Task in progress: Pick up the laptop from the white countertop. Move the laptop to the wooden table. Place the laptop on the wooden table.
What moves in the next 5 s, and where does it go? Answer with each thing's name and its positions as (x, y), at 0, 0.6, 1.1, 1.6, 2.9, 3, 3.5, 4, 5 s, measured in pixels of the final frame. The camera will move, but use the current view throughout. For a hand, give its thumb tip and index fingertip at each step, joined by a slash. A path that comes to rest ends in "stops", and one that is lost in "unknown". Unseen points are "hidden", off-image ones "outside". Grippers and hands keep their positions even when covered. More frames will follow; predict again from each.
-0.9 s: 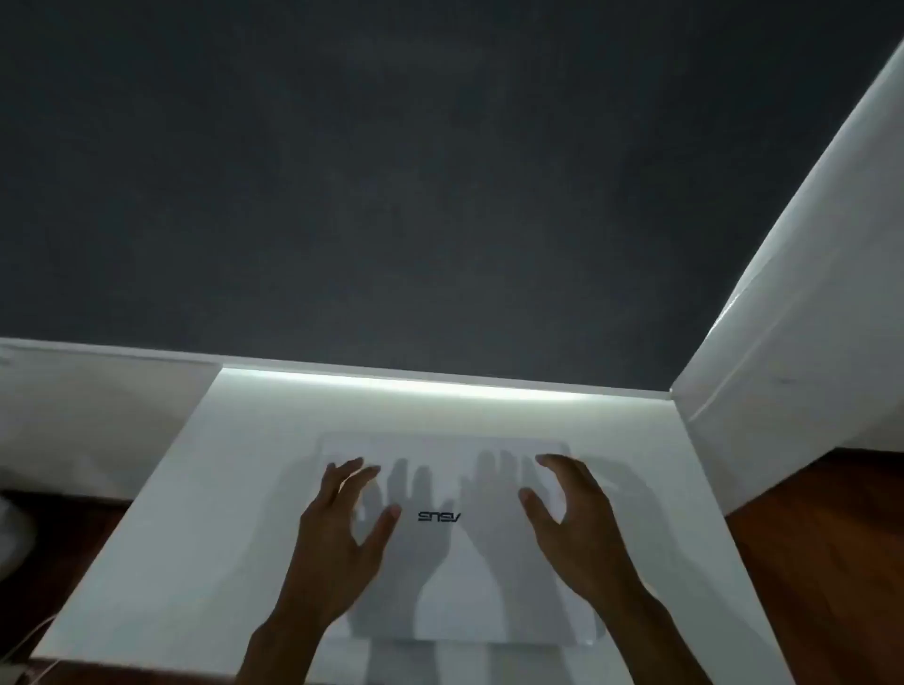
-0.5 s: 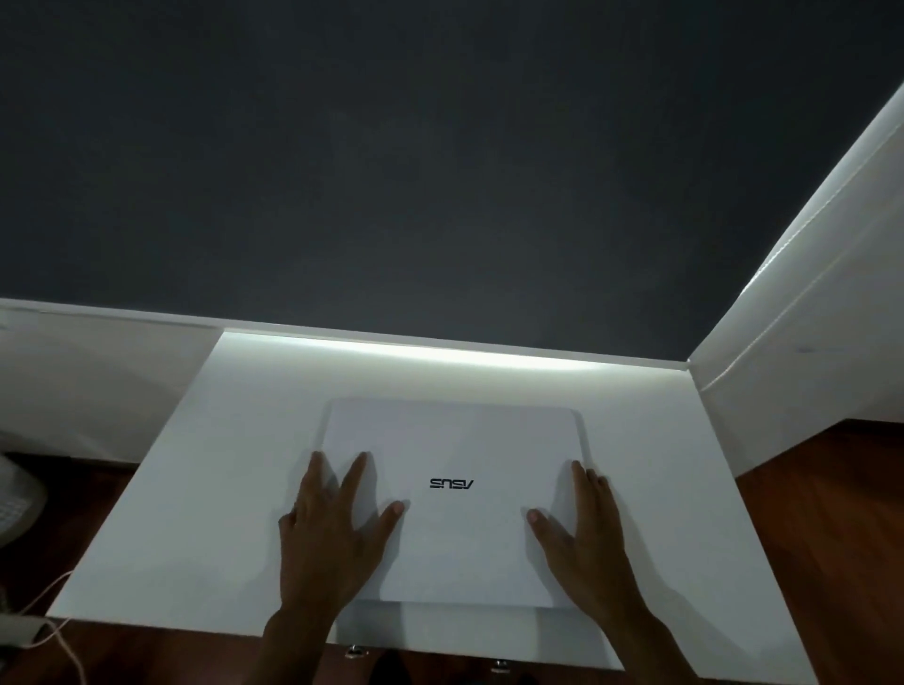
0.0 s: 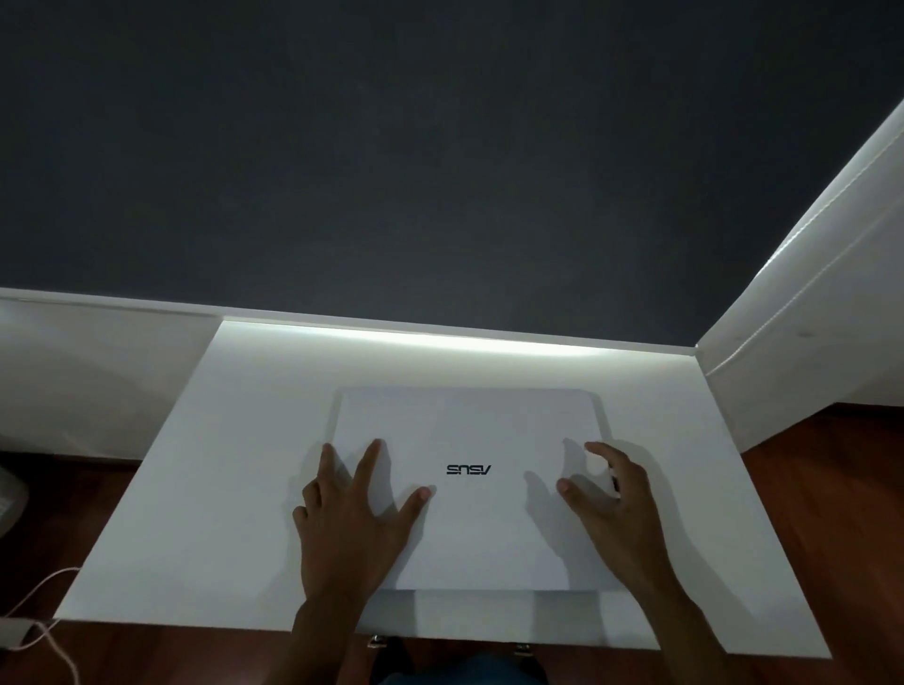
white ASUS laptop: (469, 482) (469, 512) (555, 587) outside outside outside outside outside outside
left hand: (427, 490)/(373, 440) (408, 499)/(369, 446) (482, 519)/(457, 456) outside/(793, 596) outside outside outside outside outside
right hand: (561, 484)/(585, 447) (560, 529)/(588, 470) (664, 649)/(711, 587) outside unknown

